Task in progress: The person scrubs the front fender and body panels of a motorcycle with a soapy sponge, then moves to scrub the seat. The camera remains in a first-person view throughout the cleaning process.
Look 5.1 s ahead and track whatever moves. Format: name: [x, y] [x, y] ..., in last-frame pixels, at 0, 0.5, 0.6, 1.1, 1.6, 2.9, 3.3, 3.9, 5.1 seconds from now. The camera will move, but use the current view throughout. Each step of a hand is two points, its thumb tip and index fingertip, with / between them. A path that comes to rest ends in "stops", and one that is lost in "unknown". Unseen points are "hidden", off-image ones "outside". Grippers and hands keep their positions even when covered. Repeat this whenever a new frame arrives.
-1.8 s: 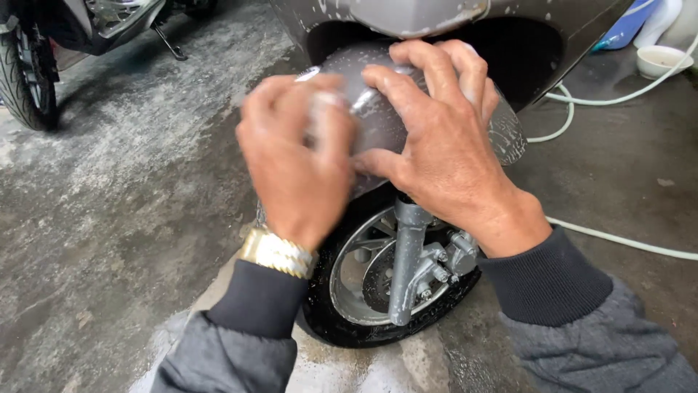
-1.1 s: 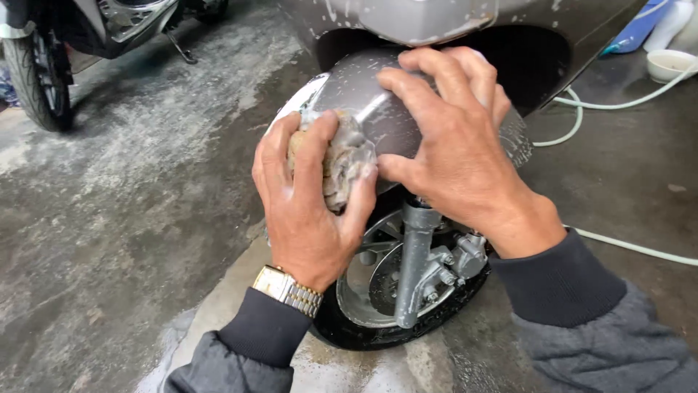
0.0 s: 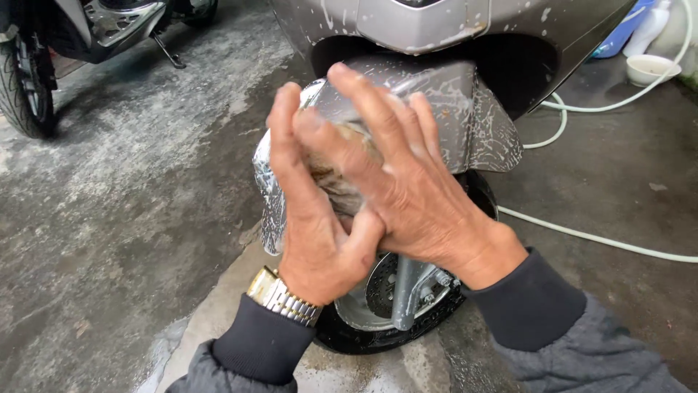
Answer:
soapy yellow sponge cloth: [336, 169] [406, 115] [451, 98] [509, 109] [516, 126] [489, 123] [366, 154] [327, 145] [518, 128]
left hand: [371, 198]/[287, 108] [357, 201]/[308, 137] [363, 205]/[315, 145] [369, 228]/[322, 156] [370, 229]/[325, 157] [362, 220]/[324, 151] [272, 197]/[260, 150] [248, 201]/[258, 162] [381, 225]/[326, 158]
right hand: [339, 185]/[306, 126] [389, 127]/[424, 74] [431, 114]/[467, 68] [509, 115]/[513, 86] [511, 116]/[522, 105] [447, 121]/[474, 109] [328, 172]/[343, 147] [308, 156]/[314, 148] [515, 119]/[523, 103]

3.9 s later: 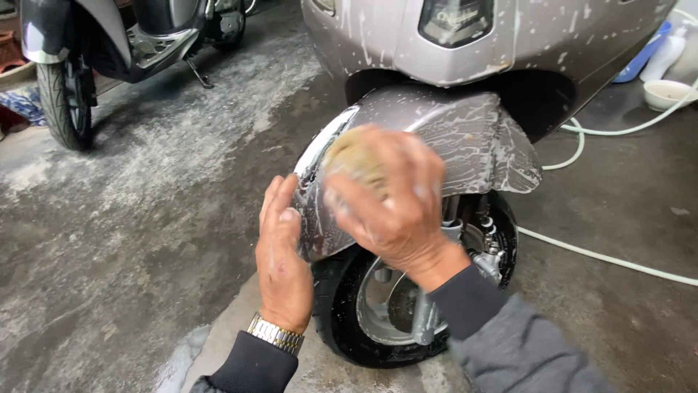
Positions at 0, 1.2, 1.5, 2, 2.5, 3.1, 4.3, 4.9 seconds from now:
soapy yellow sponge cloth: [360, 166] [531, 153] [502, 121] [429, 129] [454, 131] [530, 159] [459, 152] [378, 155]
left hand: [285, 214]/[293, 179] [403, 239]/[355, 177] [405, 245]/[358, 179] [389, 233]/[343, 176] [364, 230]/[333, 177] [373, 228]/[337, 177] [368, 228]/[343, 179] [281, 200]/[276, 170]
right hand: [343, 175]/[348, 169] [529, 145]/[536, 131] [495, 115]/[511, 92] [399, 143]/[406, 118] [413, 141]/[428, 124] [526, 146]/[538, 133] [423, 165]/[434, 154] [340, 175]/[353, 158]

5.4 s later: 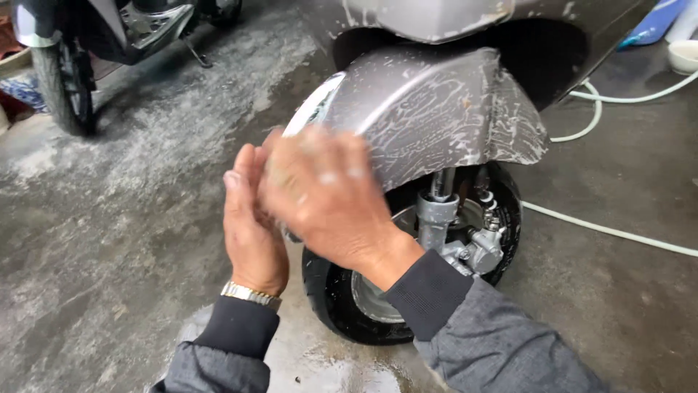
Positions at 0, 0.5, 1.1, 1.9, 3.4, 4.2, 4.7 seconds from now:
soapy yellow sponge cloth: [297, 172] [379, 87] [367, 99] [348, 120] [358, 133] [337, 150] [388, 118]
left hand: [226, 178]/[247, 147] [241, 178]/[257, 146] [292, 184]/[264, 138] [396, 121]/[346, 79] [402, 157]/[406, 136] [393, 175]/[391, 161] [417, 161]/[349, 76]
right hand: [284, 180]/[283, 176] [329, 109]/[338, 91] [310, 126]/[332, 92] [421, 100]/[415, 87] [427, 123]/[434, 112] [433, 118]/[434, 112] [402, 163]/[367, 64]

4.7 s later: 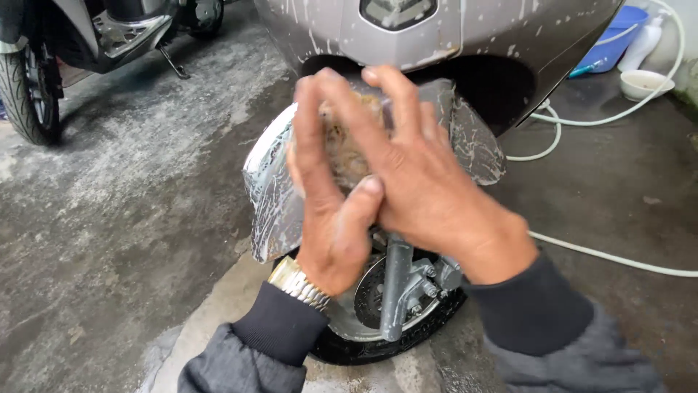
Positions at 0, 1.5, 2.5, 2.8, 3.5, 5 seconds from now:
soapy yellow sponge cloth: [347, 140] [488, 128] [489, 135] [490, 135] stops
left hand: [374, 182]/[305, 100] [359, 231]/[320, 160] [356, 240]/[320, 162] [353, 244]/[323, 163] [338, 251]/[373, 184] [352, 249]/[375, 193]
right hand: [364, 182]/[327, 88] [473, 142]/[507, 106] [481, 139]/[507, 112] [481, 140]/[511, 114] [486, 140]/[516, 119] [493, 132]/[507, 104]

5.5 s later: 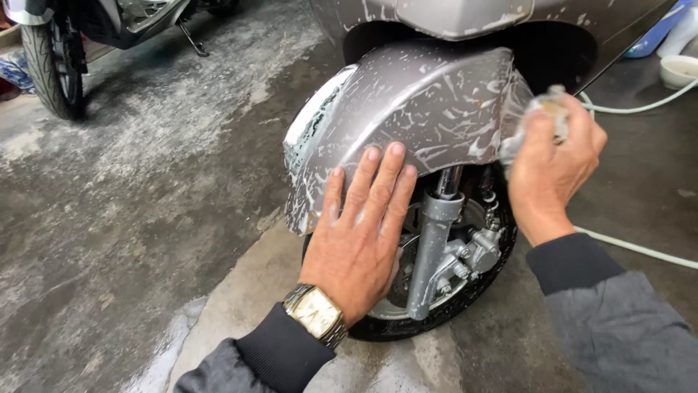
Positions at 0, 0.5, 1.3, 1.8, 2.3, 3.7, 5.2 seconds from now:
soapy yellow sponge cloth: [540, 126] [550, 125] [540, 123] [535, 126] [537, 138] [536, 119] [387, 148]
left hand: [387, 227]/[412, 169] [393, 241]/[414, 168] [398, 249]/[411, 169] [399, 256]/[412, 171] [396, 249]/[398, 164] [400, 242]/[390, 160] [407, 163]/[364, 126]
right hand: [536, 116]/[553, 100] [543, 107]/[560, 95] [541, 110]/[552, 106] [535, 118]/[547, 107] [546, 122]/[554, 118] [539, 111]/[541, 103] [418, 189]/[441, 85]

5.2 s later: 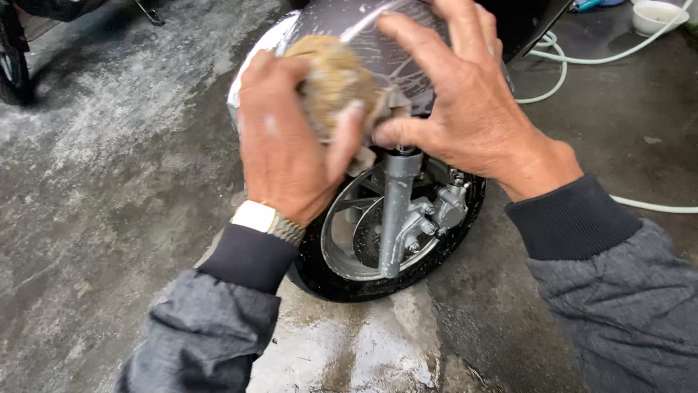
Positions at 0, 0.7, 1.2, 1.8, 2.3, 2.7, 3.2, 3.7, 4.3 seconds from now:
soapy yellow sponge cloth: [333, 93] [314, 121] [292, 104] [304, 79] [309, 95] [312, 133] [335, 128] [293, 76] [329, 74]
left hand: [356, 108]/[306, 69] [333, 132]/[304, 93] [305, 111]/[273, 80] [306, 86]/[275, 49] [308, 103]/[294, 56] [317, 133]/[292, 85] [330, 146]/[317, 96] [300, 84]/[268, 58] [341, 100]/outside
right hand: [374, 140]/[387, 19] [401, 81]/[426, 1] [388, 58]/outside [404, 62]/[434, 24] [438, 39]/[452, 0] [439, 44]/[432, 50] [417, 53]/[443, 1] [415, 58]/[442, 3] [312, 124]/[309, 54]

